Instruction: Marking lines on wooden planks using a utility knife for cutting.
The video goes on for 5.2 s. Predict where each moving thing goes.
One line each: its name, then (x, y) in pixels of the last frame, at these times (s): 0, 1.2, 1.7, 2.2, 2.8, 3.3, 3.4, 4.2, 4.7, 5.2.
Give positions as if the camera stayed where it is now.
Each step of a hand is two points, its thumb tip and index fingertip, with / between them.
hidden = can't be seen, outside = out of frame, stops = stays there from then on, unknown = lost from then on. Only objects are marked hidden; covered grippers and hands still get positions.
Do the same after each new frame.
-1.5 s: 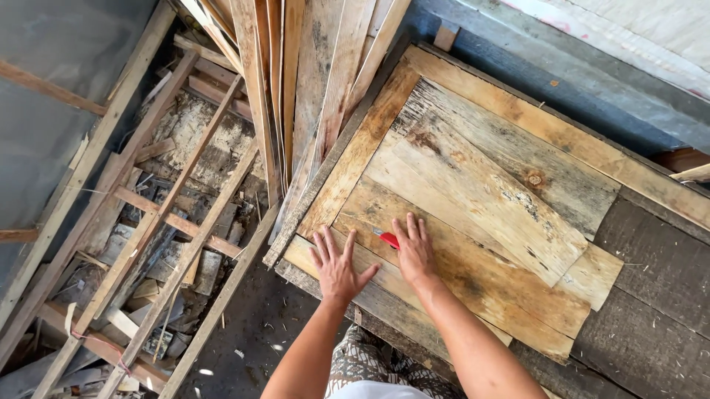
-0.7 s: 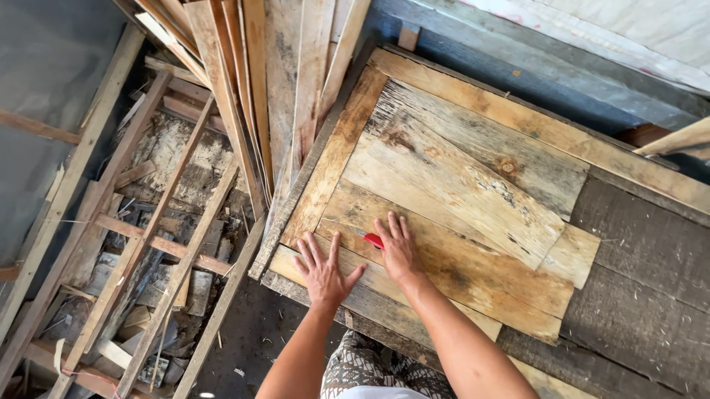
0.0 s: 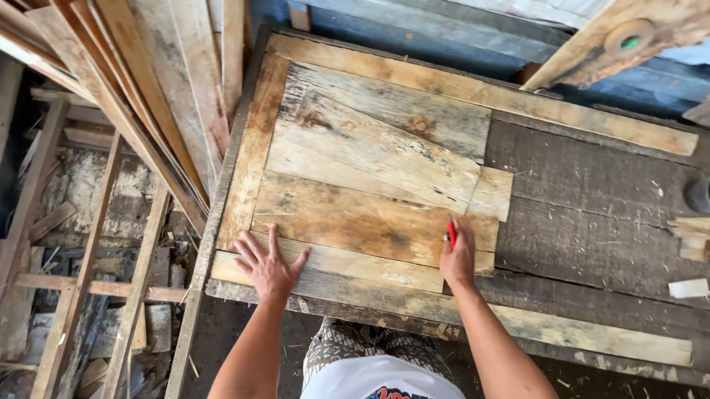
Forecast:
red utility knife: (451, 232) (458, 239) (457, 241) (455, 245) (487, 225) (494, 203) (493, 201) (471, 254) (444, 278) (463, 259)
left hand: (309, 250)/(270, 224) (389, 260)/(366, 225) (388, 262)/(366, 225) (386, 265)/(365, 229) (386, 264)/(365, 229) (386, 257)/(363, 232) (387, 248)/(362, 230) (432, 293)/(402, 254) (433, 297)/(401, 257) (426, 296)/(400, 258)
right hand: (445, 238)/(452, 217) (454, 250)/(468, 227) (455, 251)/(469, 228) (455, 256)/(468, 231) (479, 225)/(485, 228) (484, 202)/(483, 205) (484, 202)/(483, 205) (469, 257)/(471, 254) (446, 285)/(448, 279) (456, 265)/(456, 263)

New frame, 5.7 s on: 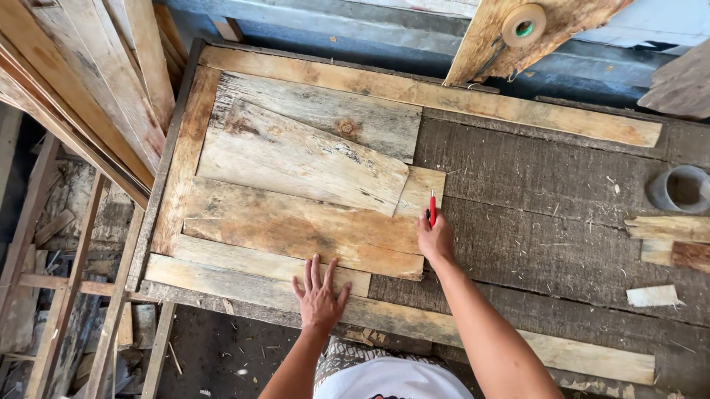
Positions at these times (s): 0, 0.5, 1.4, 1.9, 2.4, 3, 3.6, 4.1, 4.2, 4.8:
red utility knife: (432, 211) (426, 170) (434, 164) (497, 195) (439, 227) (411, 271) (431, 266) stops
pale plank with dark stained end: (314, 155) (320, 155) (327, 159) (395, 136) (392, 127) stops
left hand: (348, 283)/(333, 257) (351, 282)/(334, 257) (351, 279)/(334, 253) (351, 279)/(334, 254) (351, 281)/(335, 254) (351, 280)/(352, 254) (357, 272)/(359, 239) (355, 271)/(359, 239) (356, 270)/(360, 239) (363, 258)/(363, 233)
right hand: (422, 215)/(421, 212) (409, 173)/(417, 167) (416, 170)/(417, 170) (477, 186)/(479, 186) (426, 226)/(427, 221) (400, 274)/(410, 271) (418, 267)/(426, 267) stops

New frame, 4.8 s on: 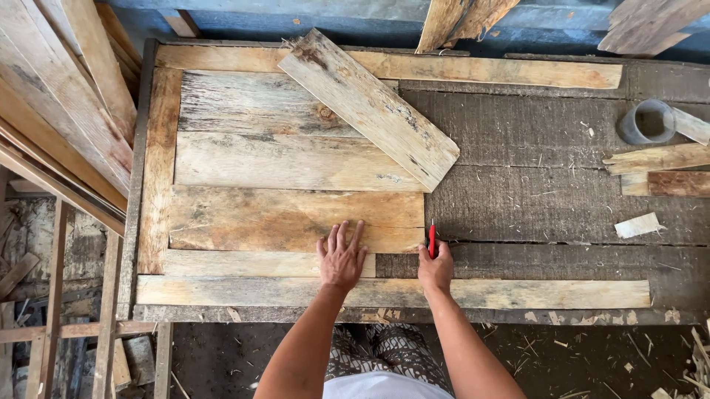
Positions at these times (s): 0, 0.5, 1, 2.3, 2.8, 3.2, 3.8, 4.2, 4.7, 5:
red utility knife: (432, 239) (434, 243) (430, 238) (378, 207) (378, 203) (376, 202) (376, 202) (377, 202) (376, 209) (376, 212)
right hand: (421, 244)/(429, 244) (422, 246)/(430, 247) (420, 241)/(424, 240) (376, 226)/(388, 199) (377, 221)/(388, 194) (372, 222)/(387, 193) (373, 223)/(388, 192) (374, 223)/(388, 194) (374, 229)/(388, 201) (374, 232)/(388, 205)

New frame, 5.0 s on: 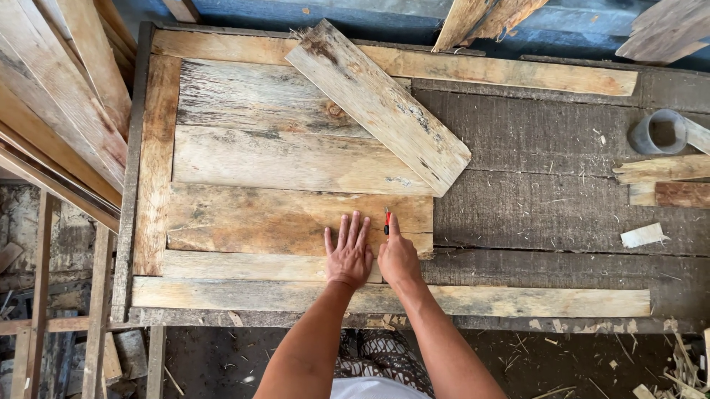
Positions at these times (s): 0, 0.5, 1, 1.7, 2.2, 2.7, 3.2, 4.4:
red utility knife: (387, 222) (387, 230) (387, 239) (385, 250) (392, 221) (388, 212) (388, 212) (386, 239)
right hand: (385, 243)/(399, 214) (385, 253)/(399, 222) (383, 262)/(398, 230) (384, 270)/(399, 239) (392, 239)/(403, 209) (388, 232)/(398, 203) (387, 231)/(399, 201) (386, 259)/(397, 229)

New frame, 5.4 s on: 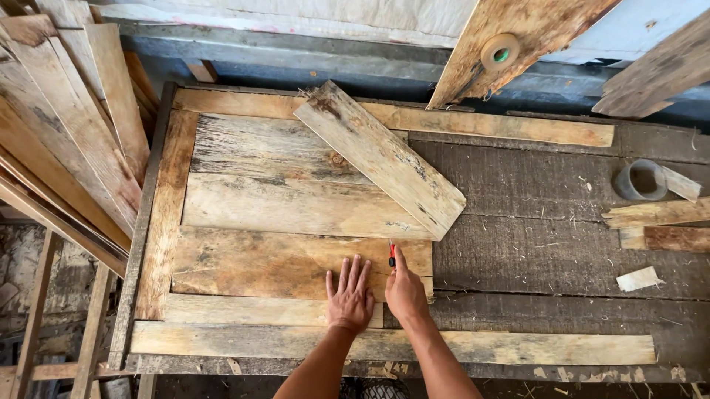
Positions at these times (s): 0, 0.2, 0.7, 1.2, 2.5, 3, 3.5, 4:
red utility knife: (393, 255) (390, 254) (388, 254) (387, 283) (389, 253) (387, 253) (385, 250) (384, 265)
right hand: (393, 275)/(402, 246) (391, 274)/(400, 245) (387, 275)/(395, 248) (385, 303)/(395, 273) (388, 275)/(399, 243) (386, 274)/(397, 245) (383, 269)/(394, 242) (383, 284)/(394, 255)

